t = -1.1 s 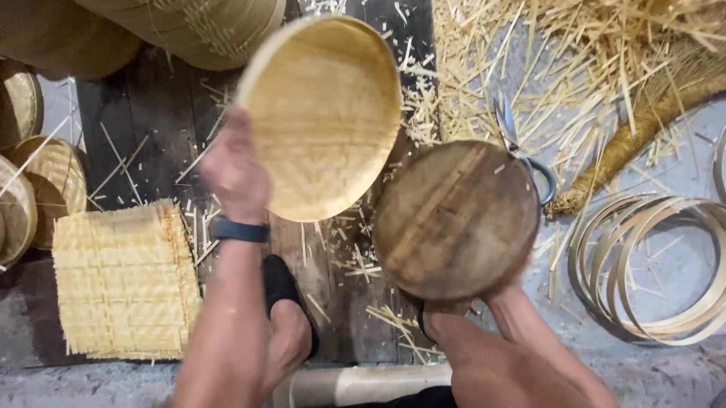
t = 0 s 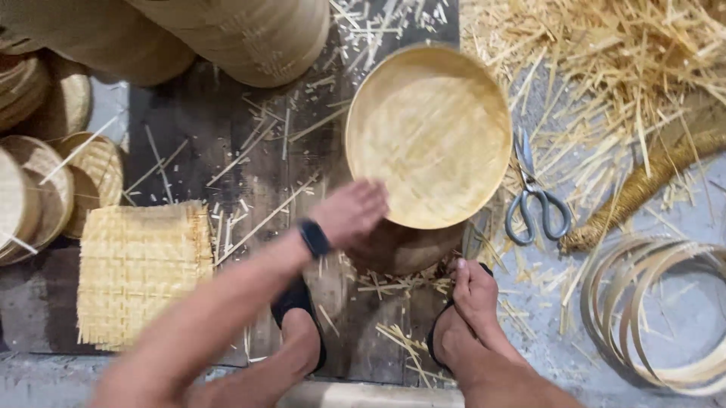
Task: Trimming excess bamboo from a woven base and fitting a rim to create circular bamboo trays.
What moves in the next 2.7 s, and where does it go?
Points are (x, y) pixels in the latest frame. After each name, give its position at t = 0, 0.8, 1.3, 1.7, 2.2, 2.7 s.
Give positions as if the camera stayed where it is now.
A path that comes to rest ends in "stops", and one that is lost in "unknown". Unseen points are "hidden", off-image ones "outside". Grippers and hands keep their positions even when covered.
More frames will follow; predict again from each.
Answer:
square woven bamboo mat: (145, 272) (145, 272) (145, 272) (113, 270) (159, 195) (160, 177)

